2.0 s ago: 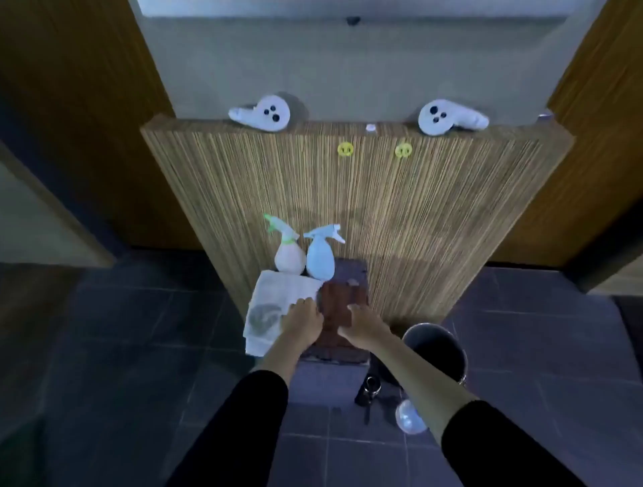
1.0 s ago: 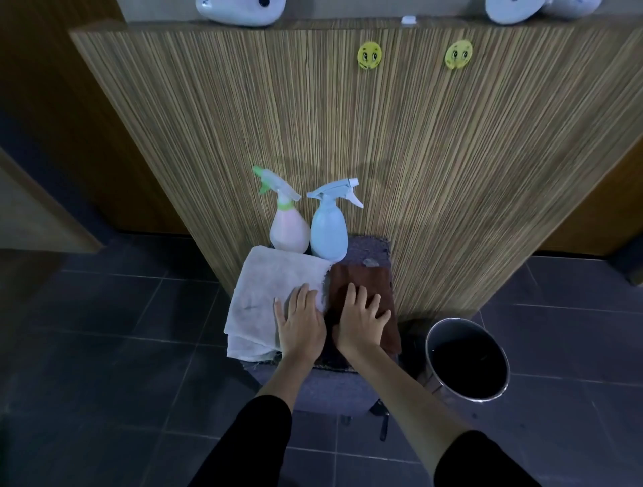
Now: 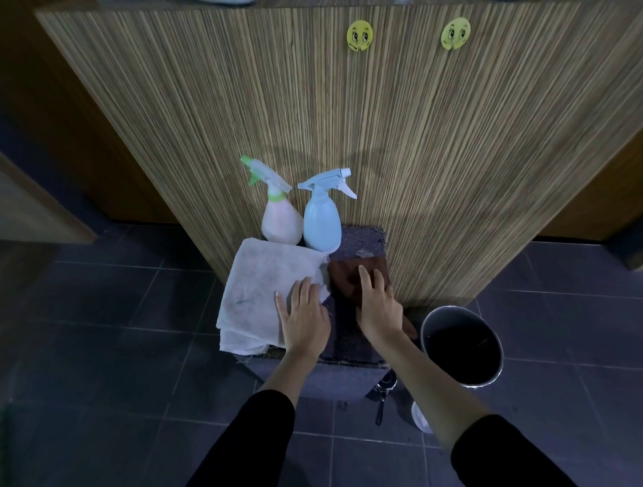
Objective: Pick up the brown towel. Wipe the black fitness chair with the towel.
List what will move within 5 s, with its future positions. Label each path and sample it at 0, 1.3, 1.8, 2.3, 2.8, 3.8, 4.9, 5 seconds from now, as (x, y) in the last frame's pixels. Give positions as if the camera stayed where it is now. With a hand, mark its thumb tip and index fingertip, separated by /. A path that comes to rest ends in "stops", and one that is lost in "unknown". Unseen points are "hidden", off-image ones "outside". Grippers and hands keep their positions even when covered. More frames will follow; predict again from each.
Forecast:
brown towel: (368, 291) outside outside hidden hidden hidden hidden hidden
left hand: (317, 306)/(316, 285) (618, 348)/(600, 316) outside unknown
right hand: (363, 306)/(364, 265) outside outside unknown

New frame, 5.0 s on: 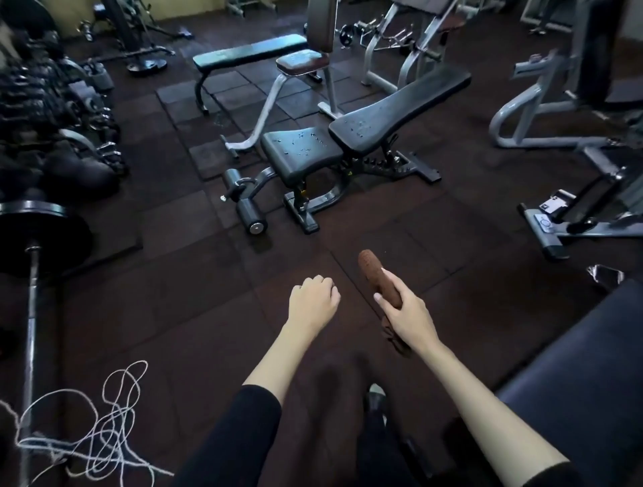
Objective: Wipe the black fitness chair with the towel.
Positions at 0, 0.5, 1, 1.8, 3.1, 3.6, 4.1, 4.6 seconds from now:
brown towel: (386, 300) (400, 184) (379, 128) (333, 107) (301, 149) (292, 148) (304, 158) (304, 154)
left hand: (329, 291)/(324, 300) (355, 193)/(351, 200) (346, 128)/(342, 135) (315, 119)/(312, 125) (294, 165)/(288, 165) (293, 166)/(286, 166) stops
right hand: (376, 295)/(382, 268) (393, 182)/(394, 165) (373, 125)/(371, 114) (330, 108)/(324, 100) (294, 153)/(289, 151) (287, 151)/(281, 151) (305, 165)/(297, 164) (300, 158)/(292, 157)

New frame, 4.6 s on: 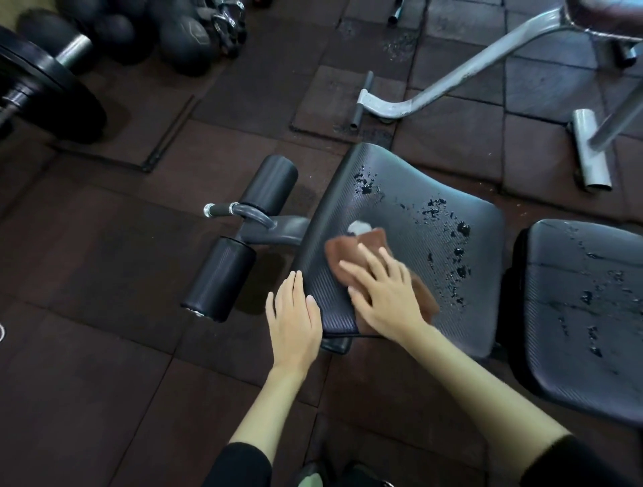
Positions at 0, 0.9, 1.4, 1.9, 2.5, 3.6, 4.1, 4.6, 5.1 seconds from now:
brown towel: (375, 281) (353, 248) (355, 248) (376, 217) (379, 166) (345, 185) (384, 191) (481, 250) (427, 201)
left hand: (307, 297)/(297, 274) (311, 287)/(298, 268) (327, 278)/(315, 259) (340, 252)/(328, 235) (345, 229)/(332, 214) (338, 224)/(326, 211) (344, 224)/(330, 211) (390, 220)/(387, 203) (387, 217)/(381, 200)
right hand: (352, 288)/(344, 263) (328, 255)/(328, 234) (335, 269)/(329, 245) (357, 232)/(352, 215) (360, 172)/(361, 164) (327, 191)/(327, 193) (365, 195)/(363, 179) (458, 245)/(470, 226) (407, 198)/(413, 186)

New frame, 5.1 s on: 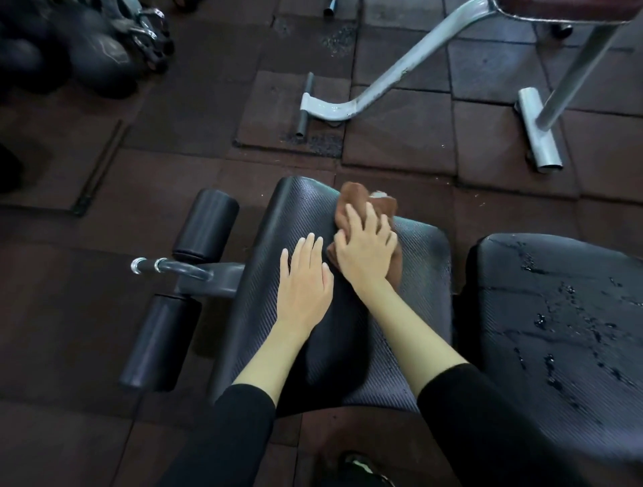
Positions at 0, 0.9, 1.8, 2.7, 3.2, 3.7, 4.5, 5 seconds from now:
brown towel: (366, 236) (367, 239) (377, 244) (412, 319) (439, 368) (417, 360) (522, 437) outside
left hand: (321, 267)/(315, 244) (293, 269)/(280, 247) (289, 274)/(276, 253) (327, 318)/(321, 288) (339, 341)/(333, 309) (337, 342)/(333, 311) (412, 393)/(404, 355) (485, 405)/(465, 370)
right hand: (342, 237)/(350, 219) (340, 242)/(348, 219) (352, 242)/(361, 221) (382, 317)/(394, 288) (418, 364)/(429, 331) (398, 377)/(393, 341) (510, 450)/(516, 406) (609, 400)/(612, 364)

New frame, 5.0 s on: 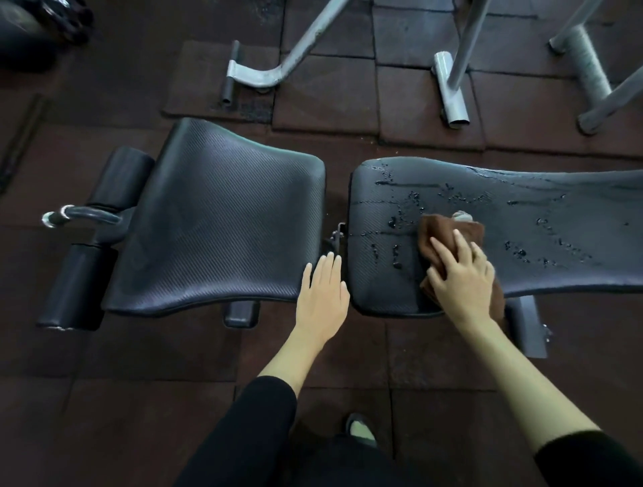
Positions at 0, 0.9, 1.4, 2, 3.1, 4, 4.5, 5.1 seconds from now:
brown towel: (457, 263) (426, 251) (402, 280) (387, 268) (375, 195) (412, 173) (462, 202) (493, 193)
left hand: (339, 284)/(333, 265) (331, 271)/(324, 250) (316, 268)/(309, 242) (320, 270)/(310, 247) (376, 257)/(356, 237) (378, 247)/(359, 224) (390, 246)/(375, 228) (407, 243)/(392, 221)
right hand: (432, 269)/(437, 244) (398, 256)/(403, 233) (393, 301)/(378, 277) (369, 286)/(361, 262) (368, 211)/(353, 201) (393, 182)/(388, 164) (439, 210)/(434, 192) (465, 188)/(476, 168)

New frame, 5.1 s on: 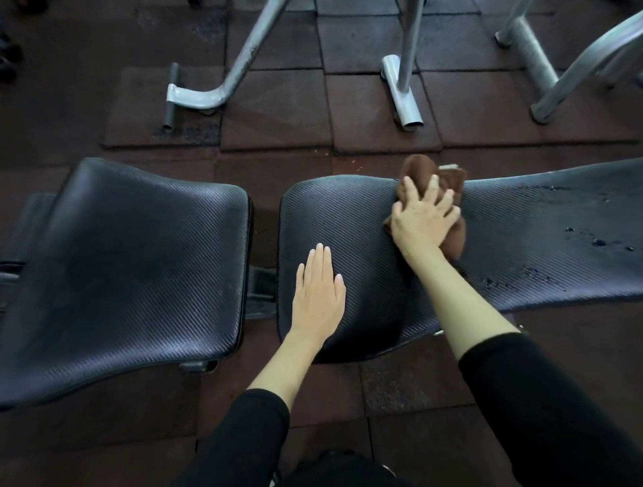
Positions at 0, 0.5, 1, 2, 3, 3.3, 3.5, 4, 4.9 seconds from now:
brown towel: (429, 208) (464, 223) (393, 294) (483, 273) (568, 260) outside outside outside outside
left hand: (337, 275)/(323, 251) (336, 277)/(323, 252) (330, 303)/(319, 277) (413, 303)/(399, 274) (519, 284)/(496, 254) (582, 275)/(554, 245) (585, 272)/(555, 244) (584, 273)/(555, 243) outside
right hand: (399, 205)/(408, 181) (435, 227)/(439, 204) (366, 307)/(368, 279) (455, 288)/(449, 263) (547, 279)/(528, 255) outside/(630, 229) (632, 254)/(627, 229) (633, 264)/(625, 236) outside

